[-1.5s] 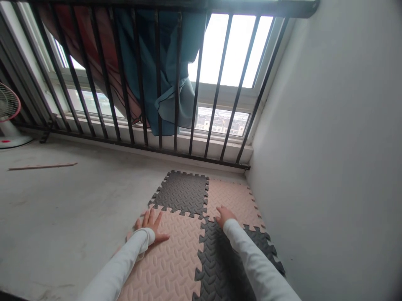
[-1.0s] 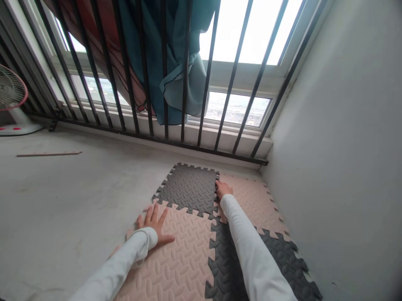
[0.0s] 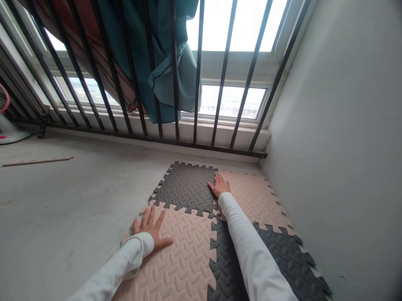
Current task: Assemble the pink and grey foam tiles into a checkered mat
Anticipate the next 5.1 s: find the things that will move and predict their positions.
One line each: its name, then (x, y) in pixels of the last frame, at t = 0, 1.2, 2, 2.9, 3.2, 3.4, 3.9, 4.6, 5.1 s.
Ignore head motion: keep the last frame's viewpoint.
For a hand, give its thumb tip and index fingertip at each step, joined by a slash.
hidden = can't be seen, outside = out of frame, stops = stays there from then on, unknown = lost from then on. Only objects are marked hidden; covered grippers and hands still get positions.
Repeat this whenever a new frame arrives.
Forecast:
right hand: (209, 181)/(216, 174) (204, 194)/(213, 184) (182, 223)/(193, 202) (200, 225)/(215, 210) (205, 224)/(223, 216) (222, 217)/(227, 221) (251, 225)/(252, 227) (263, 243)/(271, 238) (274, 300)/(283, 279)

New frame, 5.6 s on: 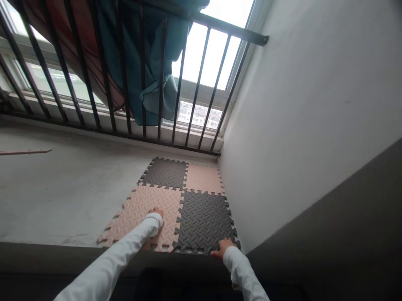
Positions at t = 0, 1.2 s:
left hand: (164, 224)/(163, 214) (164, 244)/(165, 235)
right hand: (212, 254)/(219, 243) (214, 248)/(217, 229)

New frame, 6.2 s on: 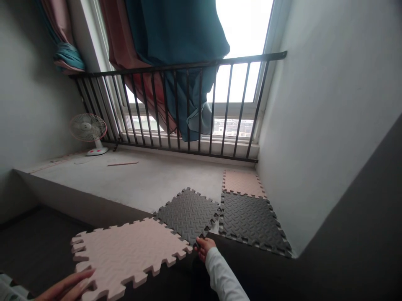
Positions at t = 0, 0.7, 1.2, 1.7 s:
pink foam tile: hidden hidden (147, 201) (175, 219)
grey foam tile: (189, 213) (180, 220) (185, 222) hidden
right hand: (197, 236)/(198, 238) (195, 236)/(198, 241) (217, 238)/(216, 239) (211, 244)/(210, 245)

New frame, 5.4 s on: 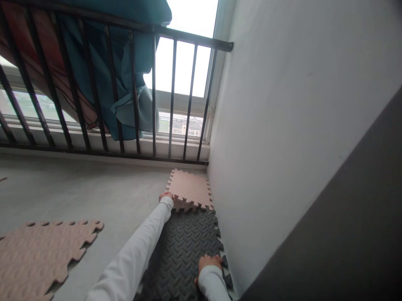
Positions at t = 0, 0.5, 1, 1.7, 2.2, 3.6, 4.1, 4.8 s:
pink foam tile: (190, 188) (166, 153) hidden hidden hidden hidden hidden hidden
grey foam tile: (185, 251) (185, 251) (185, 251) (185, 251) (185, 251) hidden (173, 267) (123, 240)
left hand: (177, 188)/(174, 188) (142, 149)/(134, 147) outside outside outside unknown
right hand: (192, 268)/(197, 262) (193, 278)/(200, 257) (177, 286)/(183, 268) outside outside unknown

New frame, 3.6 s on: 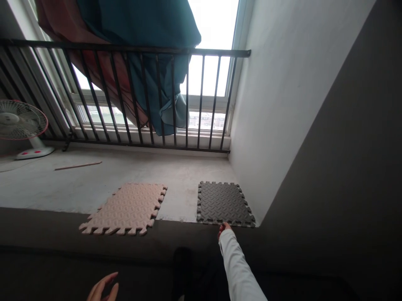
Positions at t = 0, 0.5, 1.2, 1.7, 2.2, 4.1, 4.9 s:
grey foam tile: hidden (217, 207) (190, 188) (122, 208) (122, 207) (121, 208) (127, 206)

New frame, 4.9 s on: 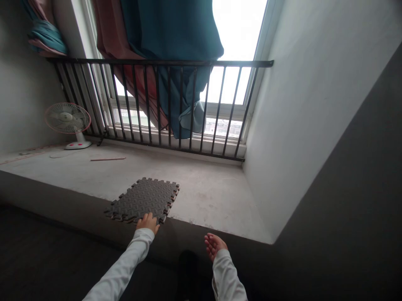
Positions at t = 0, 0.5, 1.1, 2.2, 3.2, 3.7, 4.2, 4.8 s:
pink foam tile: (142, 201) (142, 201) (142, 201) (142, 201) (142, 201) (143, 202) (186, 209) (205, 215)
grey foam tile: (144, 200) (186, 202) (229, 211) (232, 212) (234, 212) (234, 211) (236, 212) (242, 212)
left hand: (157, 225)/(155, 223) (211, 223)/(210, 222) (210, 236)/(207, 221) (213, 226)/(212, 221) (184, 220)/(186, 212) (153, 224)/(156, 222) (213, 229)/(213, 222) (230, 247)/(232, 232)
right hand: (209, 236)/(209, 233) (229, 235)/(231, 234) (248, 256)/(246, 250) (254, 264)/(251, 257) (250, 241)/(251, 228) (249, 231)/(247, 231) (249, 227)/(247, 231) (250, 230)/(247, 232)

